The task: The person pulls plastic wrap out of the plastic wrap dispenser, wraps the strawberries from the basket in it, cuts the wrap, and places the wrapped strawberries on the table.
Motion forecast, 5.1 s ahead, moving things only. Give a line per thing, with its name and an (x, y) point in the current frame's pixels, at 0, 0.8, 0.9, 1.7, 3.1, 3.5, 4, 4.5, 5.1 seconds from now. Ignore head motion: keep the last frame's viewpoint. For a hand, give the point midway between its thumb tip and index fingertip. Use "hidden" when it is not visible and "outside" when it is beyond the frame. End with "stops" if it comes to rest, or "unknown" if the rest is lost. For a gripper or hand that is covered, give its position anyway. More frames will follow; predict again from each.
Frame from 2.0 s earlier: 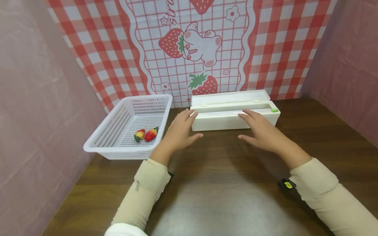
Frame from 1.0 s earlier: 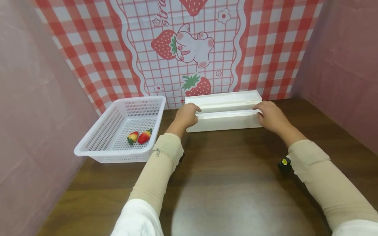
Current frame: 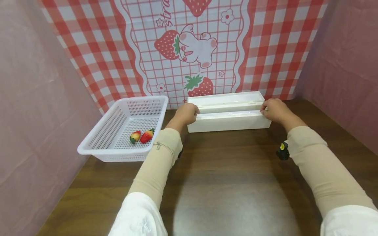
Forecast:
clear plastic wrap sheet: (229, 113) (229, 109) (228, 109) (228, 108) (226, 101) (226, 100) (227, 98) (227, 96) (228, 93)
left hand: (200, 114) (197, 114) (198, 113) (198, 107) (194, 96) (191, 96) (192, 91) (191, 87) (189, 81)
right hand: (264, 112) (264, 108) (263, 108) (265, 103) (266, 91) (267, 87) (270, 84) (270, 80) (273, 74)

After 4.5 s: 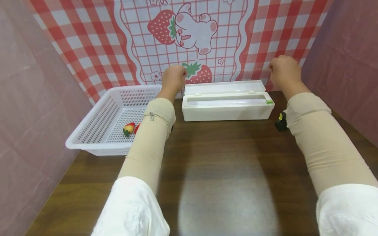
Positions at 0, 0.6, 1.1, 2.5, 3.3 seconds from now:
clear plastic wrap sheet: (227, 87) (228, 84) (229, 81) (232, 71) (233, 66)
left hand: (188, 76) (187, 69) (187, 63) (186, 45) (185, 35)
right hand: (275, 69) (278, 63) (281, 57) (291, 37) (296, 25)

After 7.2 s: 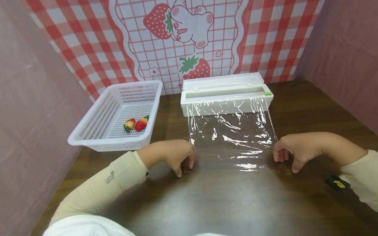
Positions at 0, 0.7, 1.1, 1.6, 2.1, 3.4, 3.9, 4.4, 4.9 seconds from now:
red and yellow strawberry: (142, 124) (142, 124) (142, 124) (142, 124) (142, 124) (143, 124) (143, 124) (142, 114) (135, 106)
left hand: (188, 172) (197, 151) (181, 132) (162, 119) (153, 110) (150, 121) (151, 119) (152, 112) (146, 103)
right hand: (287, 167) (260, 146) (243, 146) (239, 149) (236, 150) (236, 147) (237, 148) (239, 148) (240, 149)

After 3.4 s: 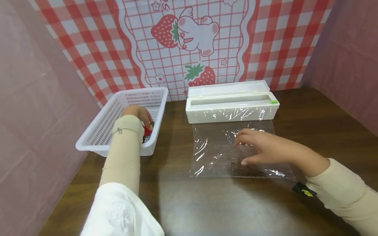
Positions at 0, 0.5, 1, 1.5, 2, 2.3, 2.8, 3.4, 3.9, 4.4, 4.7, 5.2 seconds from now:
red and yellow strawberry: (148, 130) (148, 129) (147, 120) (141, 112) (145, 109) (151, 109) (181, 118) (210, 138) (230, 150) (235, 154) stops
left hand: (155, 127) (156, 125) (157, 117) (152, 109) (157, 107) (164, 108) (189, 118) (216, 139) (240, 150) (246, 152) (245, 152) (239, 149)
right hand: (240, 155) (241, 156) (243, 156) (244, 157) (246, 158) (247, 158) (249, 156) (250, 156) (254, 152) (258, 149) (258, 151) (260, 154)

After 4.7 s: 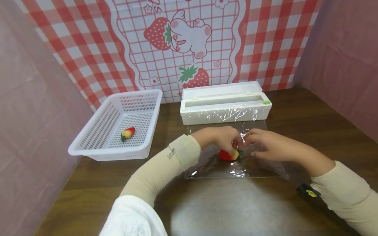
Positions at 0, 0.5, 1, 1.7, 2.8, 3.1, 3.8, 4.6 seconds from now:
clear plastic wrap sheet: (230, 147) (230, 147) (230, 147) (231, 145) (230, 138) stops
left hand: (239, 152) (233, 149) (208, 166) (192, 176) (193, 149) stops
right hand: (251, 150) (253, 153) (265, 168) (282, 175) (280, 149) (277, 146) (273, 149) unknown

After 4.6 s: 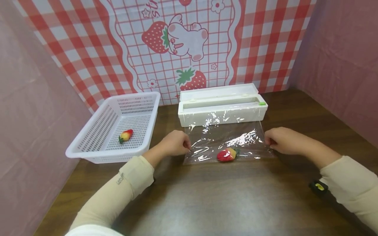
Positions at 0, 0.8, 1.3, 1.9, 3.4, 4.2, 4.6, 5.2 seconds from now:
clear plastic wrap sheet: (226, 138) (226, 133) (225, 131) (224, 127) (222, 125) (220, 127) (219, 126) (228, 126)
red and yellow strawberry: (227, 155) (226, 153) (225, 146) (224, 141) (221, 130) stops
left hand: (193, 150) (225, 152) (227, 142) (224, 140) (221, 129) (197, 130) (198, 128) (222, 113)

